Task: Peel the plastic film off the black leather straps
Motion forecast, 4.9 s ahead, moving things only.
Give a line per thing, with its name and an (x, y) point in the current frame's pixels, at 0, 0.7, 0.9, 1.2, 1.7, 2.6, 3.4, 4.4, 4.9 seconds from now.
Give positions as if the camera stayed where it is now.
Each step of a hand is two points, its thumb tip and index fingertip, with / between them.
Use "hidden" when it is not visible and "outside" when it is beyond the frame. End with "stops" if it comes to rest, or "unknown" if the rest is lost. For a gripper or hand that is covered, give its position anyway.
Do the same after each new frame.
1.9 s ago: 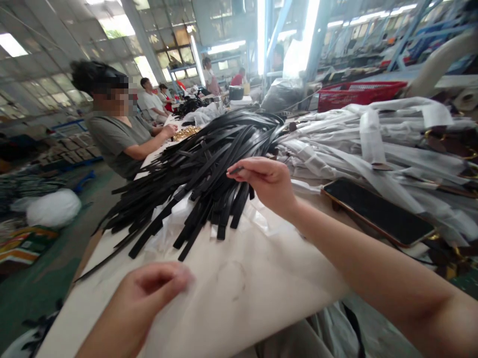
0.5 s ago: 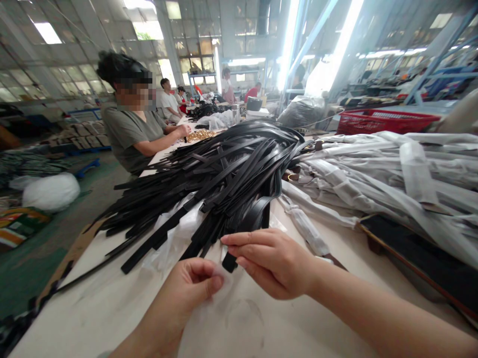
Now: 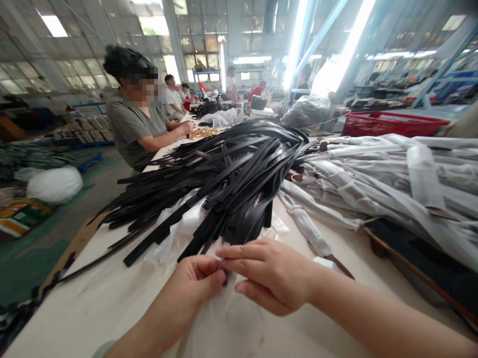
black leather strap: (250, 227) (226, 273) (225, 272) (226, 273) (231, 276) (219, 296) (217, 292) outside hidden
clear plastic film sleeve: (215, 318) (198, 332) (200, 332) (202, 340) (201, 341) outside outside outside hidden
left hand: (232, 273)/(230, 278) (228, 264)/(220, 275) (229, 267)/(220, 278) (230, 269)/(217, 278) (233, 271)/(220, 283) (229, 270)/(222, 281) (227, 268)/(219, 279) (125, 352)/(122, 350) unknown
right hand: (238, 296)/(216, 273) (234, 263)/(221, 232) (242, 240)/(233, 226) (241, 236)/(238, 224) (246, 234)/(238, 227) (233, 284)/(215, 247) (248, 242)/(236, 216) (248, 305)/(230, 243) unknown

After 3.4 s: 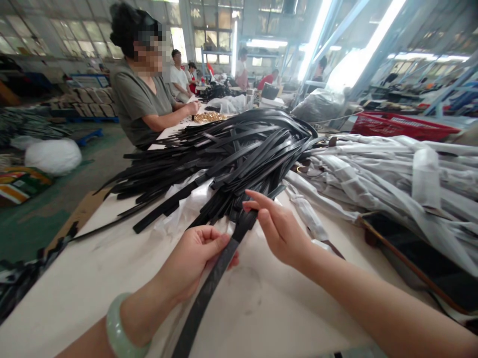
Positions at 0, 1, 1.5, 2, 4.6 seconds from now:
black leather strap: (226, 256) (128, 337) hidden hidden hidden
clear plastic film sleeve: (196, 313) outside hidden hidden hidden
left hand: (236, 236)/(226, 247) (154, 285)/(145, 290) unknown
right hand: (258, 215)/(246, 194) (259, 263)/(247, 209) unknown

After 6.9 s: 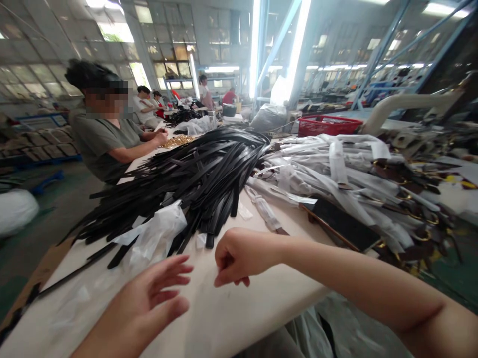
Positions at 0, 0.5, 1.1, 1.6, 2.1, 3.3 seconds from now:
clear plastic film sleeve: (205, 313) (190, 299) (192, 299) (179, 338) outside outside
black leather strap: hidden (213, 212) (231, 208) (215, 236) (189, 326) hidden
right hand: (218, 287)/(233, 282) (201, 190)/(210, 196) (215, 221)/(224, 231) (217, 208)/(211, 227) (191, 279)/(180, 298) unknown

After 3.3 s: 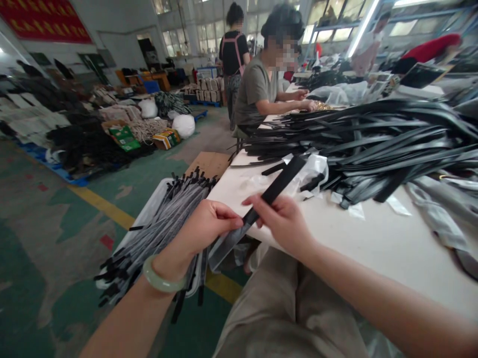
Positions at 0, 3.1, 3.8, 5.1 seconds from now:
clear plastic film sleeve: hidden (375, 197) (352, 193) (352, 207)
black leather strap: hidden hidden (462, 182) (435, 184)
left hand: (246, 225)/(239, 231) (382, 188)/(358, 186) (371, 180)/(352, 186) (370, 195)/(343, 195)
right hand: (258, 194)/(250, 203) (374, 196)/(376, 196) (462, 184)/(412, 206) (394, 181)/(396, 185)

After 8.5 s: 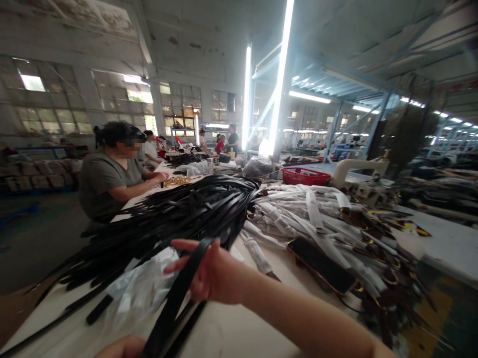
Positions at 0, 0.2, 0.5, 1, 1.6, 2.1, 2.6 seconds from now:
clear plastic film sleeve: hidden (166, 338) (191, 313) (196, 312) (202, 303) (193, 314) (197, 312)
black leather strap: (183, 283) (199, 238) (227, 211) (211, 253) (218, 249) (215, 254) (216, 258)
right hand: (208, 251)/(170, 252) (215, 161)/(209, 173) (229, 163)/(228, 169) (205, 243)/(212, 259) (212, 246)/(211, 259) (208, 254)/(209, 264) (215, 247)/(212, 258)

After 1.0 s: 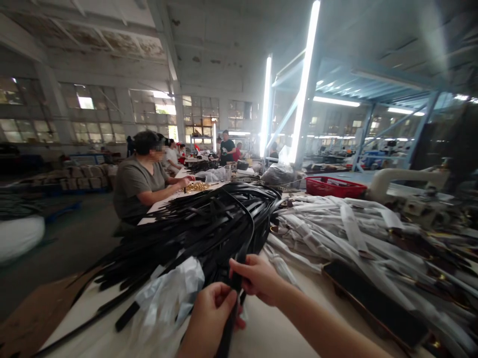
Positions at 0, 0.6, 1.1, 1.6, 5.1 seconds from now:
clear plastic film sleeve: (226, 336) (231, 326) (223, 338) (226, 337) hidden
left hand: (239, 283)/(234, 294) (243, 286)/(235, 297) (243, 290)/(234, 298) (241, 293)/(231, 297) (52, 322)/(51, 299)
right hand: (232, 256)/(239, 275) (240, 260)/(238, 274) (237, 270)/(236, 280) (243, 262)/(238, 273) (229, 301)/(229, 301)

